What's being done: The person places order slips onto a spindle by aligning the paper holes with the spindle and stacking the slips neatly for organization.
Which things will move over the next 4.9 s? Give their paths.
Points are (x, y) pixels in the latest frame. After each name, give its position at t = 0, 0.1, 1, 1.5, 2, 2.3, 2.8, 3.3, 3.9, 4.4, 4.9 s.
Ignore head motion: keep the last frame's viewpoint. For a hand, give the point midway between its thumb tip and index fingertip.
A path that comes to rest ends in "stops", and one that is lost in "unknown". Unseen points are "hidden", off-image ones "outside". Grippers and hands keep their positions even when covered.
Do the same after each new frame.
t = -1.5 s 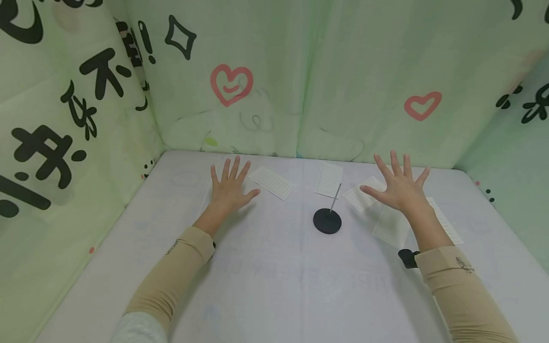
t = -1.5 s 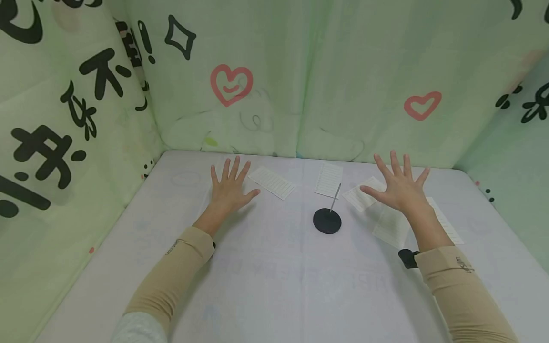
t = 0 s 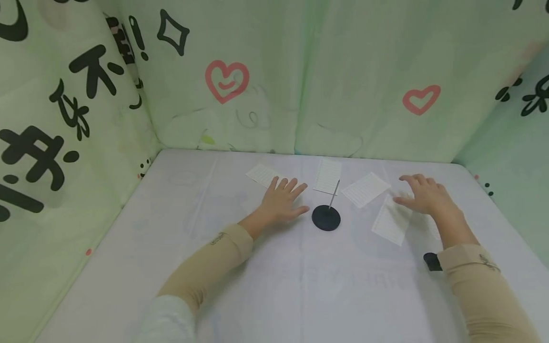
white lined order slip: (392, 220) (392, 220) (392, 220) (392, 220) (392, 219) (392, 219) (386, 209) (390, 197) (370, 185) (340, 180) (325, 185)
left hand: (313, 195) (316, 198) (327, 211) (327, 212) unknown
right hand: (401, 189) (401, 192) (410, 207) (410, 206) (413, 207) (413, 205) (412, 198) (414, 189) (398, 174) (367, 169) (357, 171)

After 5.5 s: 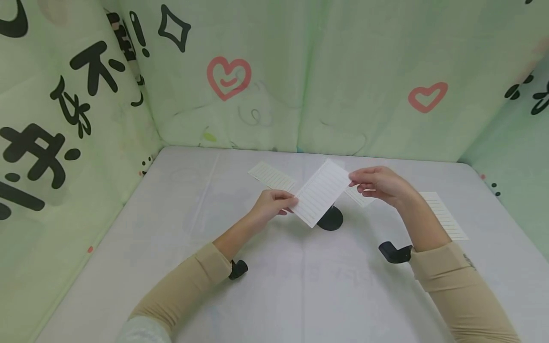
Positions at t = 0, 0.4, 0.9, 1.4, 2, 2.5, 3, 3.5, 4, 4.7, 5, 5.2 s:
white lined order slip: (321, 193) (319, 195) (319, 195) (317, 198) (313, 212) (309, 220) stops
left hand: (304, 199) (304, 202) (304, 203) (302, 209) (298, 217) (296, 222) stops
right hand: (354, 178) (352, 179) (352, 178) (348, 183) (345, 201) (342, 210) (341, 213) (359, 200) (404, 194) (434, 194) (438, 196) (439, 198)

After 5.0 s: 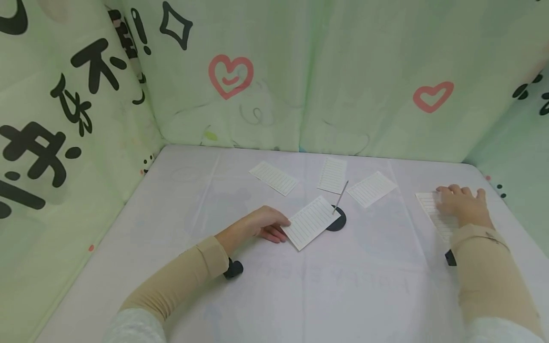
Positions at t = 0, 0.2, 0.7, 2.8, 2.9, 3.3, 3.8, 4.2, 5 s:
white lined order slip: (440, 217) (440, 217) (440, 217) hidden (385, 178) (360, 173) (335, 183) (325, 189) (322, 195)
left hand: (296, 224) (296, 224) (296, 225) (295, 225) (294, 220) (316, 184) (317, 191) (308, 196) (306, 202)

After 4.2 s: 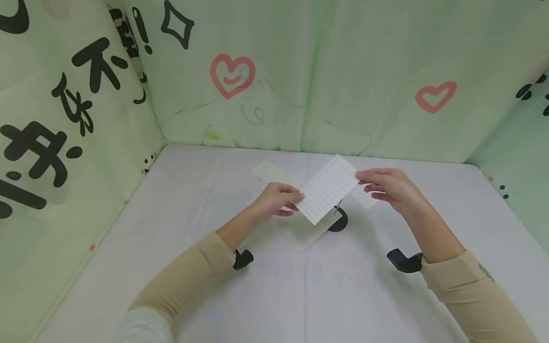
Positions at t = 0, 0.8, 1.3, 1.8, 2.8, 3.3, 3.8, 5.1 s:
white lined order slip: (327, 190) (324, 196) (324, 195) (323, 195) (313, 218) stops
left hand: (310, 196) (308, 202) (309, 202) (308, 202) (299, 222) stops
right hand: (360, 176) (356, 179) (356, 180) (355, 181) (347, 209) (346, 212) (353, 199) (411, 180)

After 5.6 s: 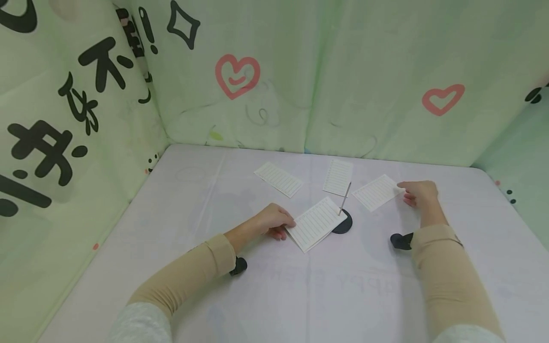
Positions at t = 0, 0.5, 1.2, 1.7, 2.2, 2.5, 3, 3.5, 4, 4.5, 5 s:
white lined order slip: (377, 192) (376, 191) (376, 190) (375, 193) (378, 190) (381, 179) (390, 158) (359, 159) (337, 180) (329, 187) (326, 192)
left hand: (301, 224) (301, 224) (301, 224) (301, 224) (301, 224) (301, 224) (298, 223) (308, 181) (312, 183) (307, 192) (305, 198)
right hand: (410, 186) (402, 185) (403, 182) (400, 182) (408, 181) (411, 175) (417, 166) (392, 164) (367, 176) (364, 176) (360, 180)

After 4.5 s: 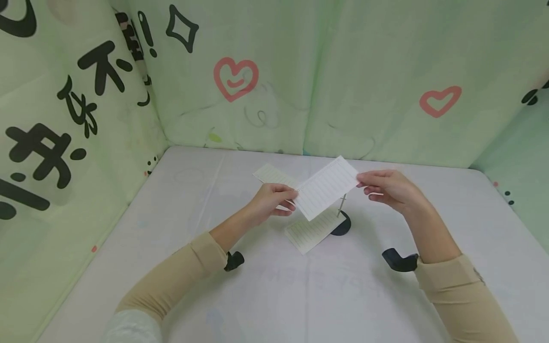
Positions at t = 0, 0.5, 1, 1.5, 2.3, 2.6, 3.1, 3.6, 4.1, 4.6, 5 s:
white lined order slip: (326, 189) (323, 194) (323, 195) (323, 195) (319, 207) (317, 217) (315, 223) stops
left hand: (305, 194) (303, 200) (304, 201) (305, 203) (302, 213) (300, 221) (297, 226) stops
right hand: (362, 178) (358, 182) (358, 183) (357, 184) (353, 197) (351, 209) (348, 216) (348, 218) (351, 212) (358, 184) (352, 172)

